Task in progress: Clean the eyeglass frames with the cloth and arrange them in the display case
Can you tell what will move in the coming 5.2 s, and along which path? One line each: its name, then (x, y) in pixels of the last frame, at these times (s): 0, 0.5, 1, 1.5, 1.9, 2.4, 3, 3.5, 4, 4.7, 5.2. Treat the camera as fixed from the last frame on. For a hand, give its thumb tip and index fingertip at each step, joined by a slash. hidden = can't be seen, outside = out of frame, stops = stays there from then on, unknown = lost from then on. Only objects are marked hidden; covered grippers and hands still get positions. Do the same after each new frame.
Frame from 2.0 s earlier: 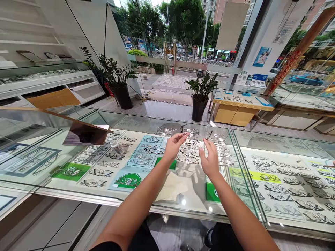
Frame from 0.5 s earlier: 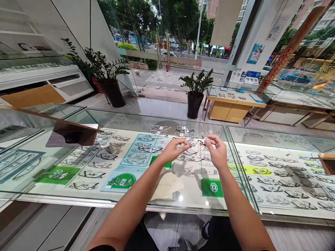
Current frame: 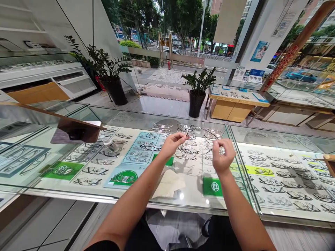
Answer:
thin black-rimmed eyeglasses: (196, 133) (198, 142) (206, 141) (206, 140) (208, 139) (213, 135) (203, 138) (198, 141) (209, 138) stops
small white spray bottle: (111, 145) (111, 145) (111, 145) (110, 141) (110, 138) (172, 130) (185, 138) (189, 141) (195, 146) (185, 133) (123, 128)
left hand: (188, 137)/(186, 140) (195, 145)/(193, 147) (178, 132)/(179, 132) unknown
right hand: (216, 143)/(213, 146) (192, 149)/(190, 146) (197, 145)/(196, 144) (199, 146)/(197, 143) (202, 144)/(199, 142) (205, 141)/(202, 140) (200, 145)/(197, 147) (196, 148)/(193, 151) (207, 139)/(202, 141) stops

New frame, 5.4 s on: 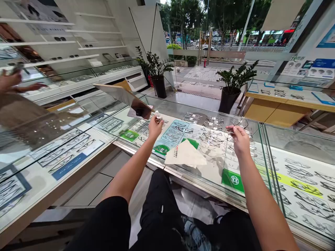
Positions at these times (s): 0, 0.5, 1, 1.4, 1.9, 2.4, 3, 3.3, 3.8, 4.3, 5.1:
thin black-rimmed eyeglasses: (236, 128) (234, 128) (236, 127) (234, 127) (234, 128) (231, 128) (226, 128) (222, 133) (218, 131) stops
beige cleaning cloth: (185, 155) (185, 155) (193, 155) (190, 155) (190, 141) (195, 127) (219, 122) (219, 124) (214, 127) stops
left hand: (163, 121)/(160, 116) (162, 124)/(159, 120) (187, 146)/(187, 146) (198, 159)/(195, 156) (189, 140)/(187, 142) (188, 119)/(190, 118) (218, 118)/(218, 115) (215, 118)/(214, 124) (217, 124)/(218, 125) stops
right hand: (233, 127)/(230, 129) (232, 128)/(228, 129) (233, 126)/(230, 127) (232, 126)/(228, 128) (232, 127)/(228, 128) (228, 128)/(223, 130) (226, 127)/(222, 132) (221, 129)/(220, 135) (218, 131)/(217, 137) stops

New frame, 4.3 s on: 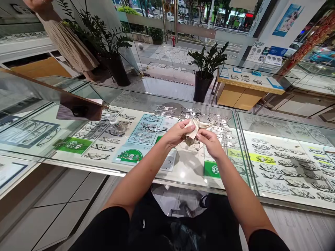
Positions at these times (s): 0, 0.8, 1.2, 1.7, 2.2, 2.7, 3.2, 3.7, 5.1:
thin black-rimmed eyeglasses: (197, 132) (197, 130) (197, 134) (197, 133) (197, 133) (196, 132) (194, 134) (212, 122) (215, 126)
beige cleaning cloth: (192, 130) (191, 132) (194, 131) (193, 129) (193, 128) (192, 128) (192, 130) (196, 131) (199, 131)
left hand: (197, 126)/(198, 127) (197, 127)/(197, 124) (200, 127)/(198, 127) (199, 128)/(196, 126) (199, 128)/(196, 125) (198, 127)/(196, 126) (193, 119)/(194, 129) (193, 116)/(199, 118) (198, 137)/(202, 131)
right hand: (196, 134)/(197, 140) (196, 134)/(197, 139) (195, 136)/(192, 140) (197, 135)/(194, 140) (196, 135)/(193, 140) (196, 134)/(194, 140) (195, 135)/(191, 140) (213, 124)/(209, 128) (217, 121)/(214, 122)

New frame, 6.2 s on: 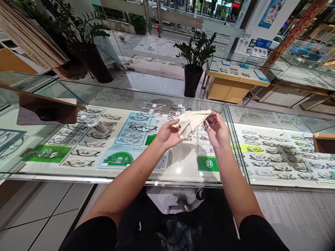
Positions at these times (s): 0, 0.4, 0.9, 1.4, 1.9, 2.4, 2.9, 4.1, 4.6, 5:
thin black-rimmed eyeglasses: (210, 120) (207, 120) (204, 119) (203, 121) (198, 125) (197, 130) (195, 131) stops
beige cleaning cloth: (191, 122) (187, 120) (183, 126) (189, 125) (189, 129) (190, 136) (190, 136) (187, 134) (186, 131) (189, 135)
left hand: (181, 120)/(186, 117) (189, 123)/(185, 118) (190, 126)/(186, 123) (178, 122)/(182, 124) (195, 131)/(190, 125) (198, 133)/(194, 134) (193, 126)/(192, 133) (192, 126)/(188, 130) (191, 123)/(188, 131) (195, 127)/(190, 133)
right hand: (217, 114)/(214, 114) (213, 115)/(210, 115) (203, 120)/(199, 121) (203, 119)/(200, 121) (196, 123)/(194, 125) (196, 124)/(193, 127) (191, 127)/(190, 123) (189, 129)/(188, 130) (188, 132)/(188, 132) (195, 123)/(194, 124)

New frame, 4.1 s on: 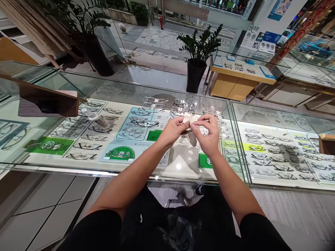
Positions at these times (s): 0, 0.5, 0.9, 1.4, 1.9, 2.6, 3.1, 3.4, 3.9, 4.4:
left hand: (196, 123)/(191, 126) (195, 120)/(191, 128) (199, 124)/(193, 130) (200, 125)/(198, 127) (198, 123)/(198, 126) (198, 125)/(196, 129) (198, 124)/(195, 129) (200, 133)/(197, 129) (201, 132)/(200, 127) (198, 129)/(197, 128)
right hand: (193, 126)/(191, 126) (192, 129)/(191, 129) (199, 120)/(198, 121) (199, 119)/(198, 121) (197, 121)/(197, 123) (198, 122)/(200, 122) (197, 122)/(198, 123) (199, 121)/(200, 123) stops

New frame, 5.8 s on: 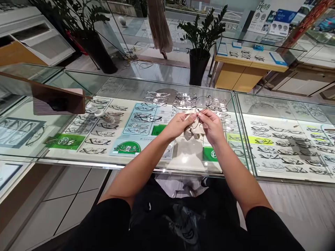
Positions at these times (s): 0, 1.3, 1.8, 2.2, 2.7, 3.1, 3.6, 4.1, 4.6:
thin black-rimmed eyeglasses: (198, 120) (212, 108) (212, 114) (216, 118) (238, 45) (223, 38) (226, 45) (225, 50) (231, 43)
beige cleaning cloth: (194, 126) hidden (129, 113) stops
left hand: (199, 116)/(195, 124) (134, 94)/(127, 97) (203, 124)/(196, 82) (212, 131)/(210, 104) (223, 74)/outside (216, 64)/(202, 10) (227, 68)/(205, 21) (224, 66)/(207, 27) (229, 65)/(209, 25)
right hand: (198, 114)/(199, 115) (212, 108)/(212, 109) (213, 113)/(215, 117) (221, 116)/(223, 119) (238, 92)/(286, 27) (231, 68)/(258, 26) (237, 71)/(257, 37) (237, 73)/(253, 41) (247, 67)/(264, 34)

